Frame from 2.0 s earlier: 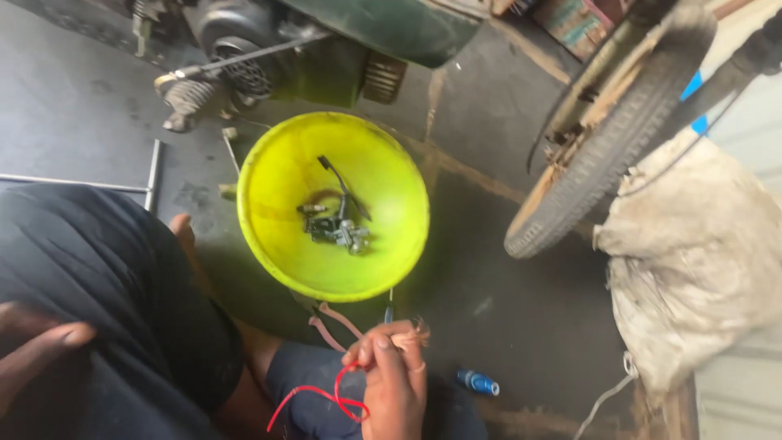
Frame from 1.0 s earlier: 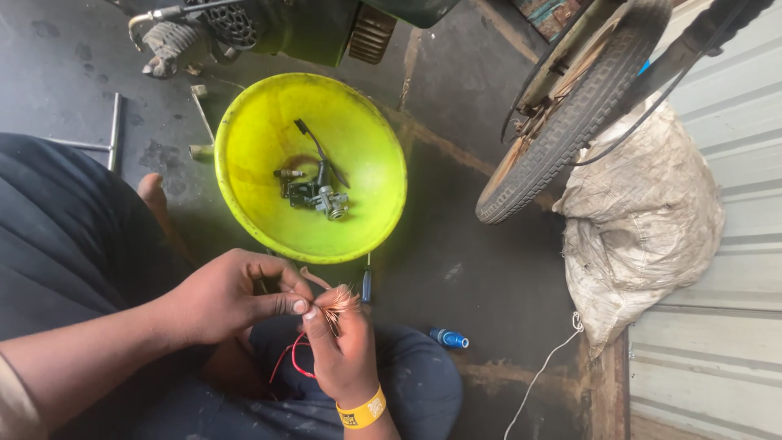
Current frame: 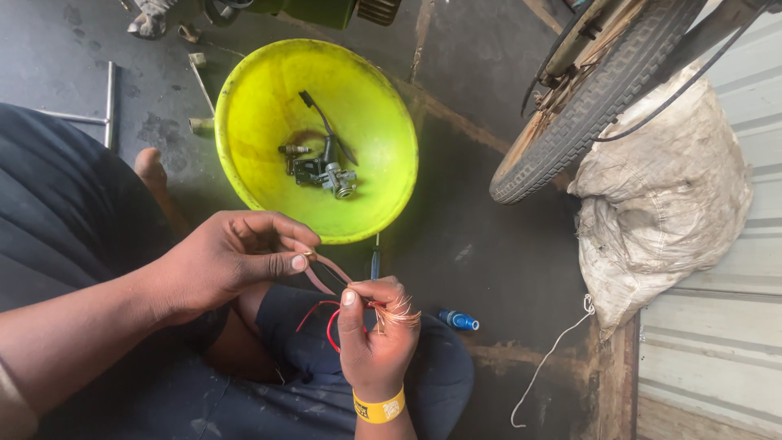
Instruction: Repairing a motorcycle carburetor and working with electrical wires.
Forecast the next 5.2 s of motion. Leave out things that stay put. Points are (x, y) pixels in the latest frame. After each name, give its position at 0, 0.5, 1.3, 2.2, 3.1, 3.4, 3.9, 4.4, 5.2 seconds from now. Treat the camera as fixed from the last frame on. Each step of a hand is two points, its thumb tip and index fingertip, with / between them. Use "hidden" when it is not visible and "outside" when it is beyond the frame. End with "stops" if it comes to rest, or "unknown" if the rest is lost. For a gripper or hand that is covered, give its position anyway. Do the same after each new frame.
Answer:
red wire with frayed copper strands: (330, 325) (326, 323) (298, 323) (307, 323) (308, 318) (307, 319) (306, 317) (301, 313) (295, 311)
small brass carburetor jet: (310, 255) (306, 256) (312, 276) (303, 245) (305, 251) (303, 248) (305, 254) (306, 256) (317, 267)
left hand: (299, 262)/(316, 247) (297, 262)/(306, 254) (304, 276)/(308, 274) (295, 249)/(303, 249) (295, 252)/(300, 253) (293, 251)/(297, 250) (297, 253)/(301, 254) (300, 257)/(304, 258) (304, 274)/(312, 267)
right hand: (349, 293)/(354, 290) (345, 289)/(348, 289) (318, 285)/(316, 279) (329, 285)/(336, 287) (329, 281)/(336, 284) (328, 281)/(336, 284) (327, 281)/(334, 283) (327, 277)/(328, 275) (325, 272)/(326, 261)

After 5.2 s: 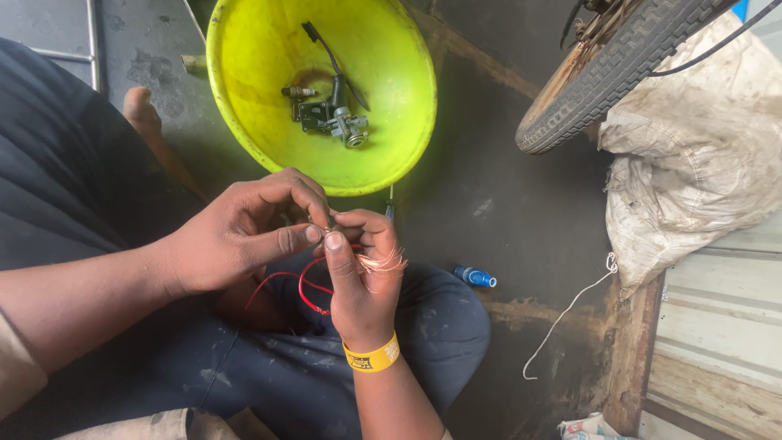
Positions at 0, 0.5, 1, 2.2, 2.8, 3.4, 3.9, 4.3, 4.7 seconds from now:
red wire with frayed copper strands: (302, 276) (309, 275) (321, 274) (344, 292) (341, 285) (319, 294) (324, 280) (315, 282) (308, 284)
small brass carburetor jet: (326, 230) (327, 225) hidden hidden hidden (353, 248) stops
left hand: (311, 236)/(321, 229) (314, 235)/(315, 227) (188, 138)/(183, 135) (107, 140)/(116, 130) (208, 144)/(231, 130) (345, 249)/(348, 246) (280, 133)/(281, 134) (344, 249)/(351, 239) (337, 247)/(334, 233)
right hand: (335, 235)/(336, 223) (328, 237)/(336, 228) (357, 242)/(363, 239) (389, 254)/(386, 250) (385, 253)/(383, 252) (354, 258)/(356, 254) (372, 249)/(370, 248) (357, 252)/(357, 249) (344, 257)/(348, 247)

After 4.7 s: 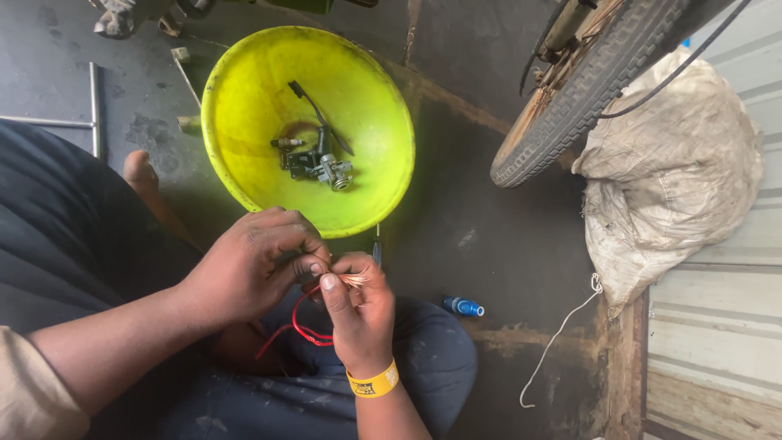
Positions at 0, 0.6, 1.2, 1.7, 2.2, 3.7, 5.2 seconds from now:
red wire with frayed copper strands: (296, 308) (296, 306) (321, 297) (307, 297) (304, 303) (330, 297) (309, 306)
left hand: (320, 270)/(316, 258) (316, 267)/(324, 245) (282, 203)/(281, 192) (319, 270)/(324, 259) (317, 274)/(320, 265) (296, 225)/(300, 200) (318, 268)/(317, 260)
right hand: (328, 280)/(331, 270) (336, 276)/(334, 269) (362, 268)/(355, 264) (340, 273)/(343, 265) (334, 275)/(338, 266) (370, 267)/(367, 264) (334, 276)/(334, 272)

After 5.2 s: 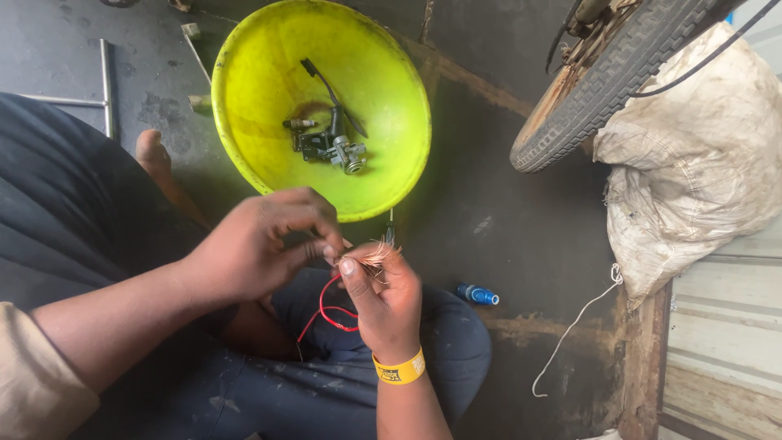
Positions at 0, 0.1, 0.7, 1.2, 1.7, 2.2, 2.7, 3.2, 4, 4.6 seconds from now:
red wire with frayed copper strands: (323, 295) (325, 291) (321, 293) (321, 290) (326, 287) (322, 288) (329, 287) (337, 285) (326, 293) (328, 289)
small brass carburetor jet: hidden hidden (342, 254) (339, 239) (340, 236) (343, 243) (344, 251) (350, 255) (345, 249) hidden
left hand: (332, 256)/(331, 248) (313, 220)/(311, 213) (332, 261)/(345, 244) (331, 250)/(331, 241) (328, 242)/(329, 229) (334, 252)/(331, 241) (333, 264)/(336, 250) (334, 265)/(334, 250) (336, 257)/(332, 251) (308, 216)/(309, 191)
right hand: (348, 264)/(348, 260) (352, 262)/(352, 258) (354, 261)/(349, 254) (353, 258)/(347, 253) (359, 254)/(354, 251) (357, 255)/(353, 251) (366, 254)/(361, 250) (371, 255)/(368, 249) (357, 255)/(351, 252) (370, 256)/(364, 256)

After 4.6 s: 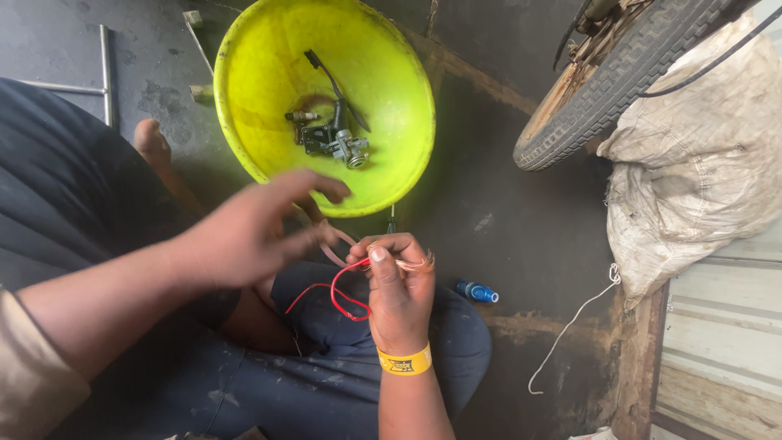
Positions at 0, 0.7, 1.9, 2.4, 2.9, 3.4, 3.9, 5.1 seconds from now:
red wire with frayed copper strands: (334, 284) (327, 282) (330, 285) (325, 292) (339, 281) (345, 280) (343, 284) (317, 295)
left hand: (315, 210)/(318, 185) (285, 172)/(282, 166) (310, 185)/(309, 181) (343, 261)/(343, 247) (341, 241)/(341, 235) (341, 250)/(342, 240) (343, 251)/(343, 240) (339, 252)/(336, 243)
right hand: (377, 252)/(371, 251) (368, 250)/(363, 250) (370, 255)/(360, 252) (363, 254)/(352, 254) (379, 250)/(371, 249) (374, 252)/(369, 250) (372, 252)/(369, 240) (351, 257)/(352, 258)

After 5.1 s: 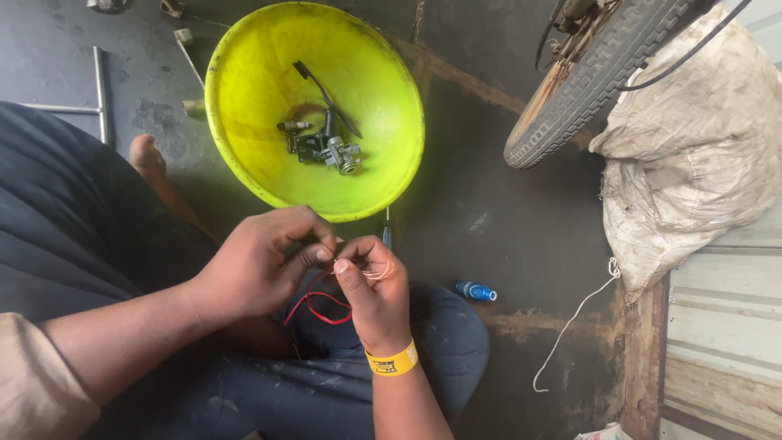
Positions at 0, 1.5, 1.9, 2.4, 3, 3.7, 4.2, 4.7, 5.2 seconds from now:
red wire with frayed copper strands: (310, 299) (299, 302) (299, 296) (294, 298) (298, 304) (294, 298) (304, 291) stops
small brass carburetor jet: (336, 248) hidden (336, 248) hidden hidden hidden (338, 247) (332, 250) (321, 221)
left hand: (330, 256)/(327, 247) (325, 250)/(319, 241) (316, 241)/(326, 225) (320, 234)/(319, 233) (333, 262)/(335, 254) (329, 258)/(328, 251) (318, 236)/(330, 223) (328, 256)/(337, 246) (318, 237)/(320, 228)

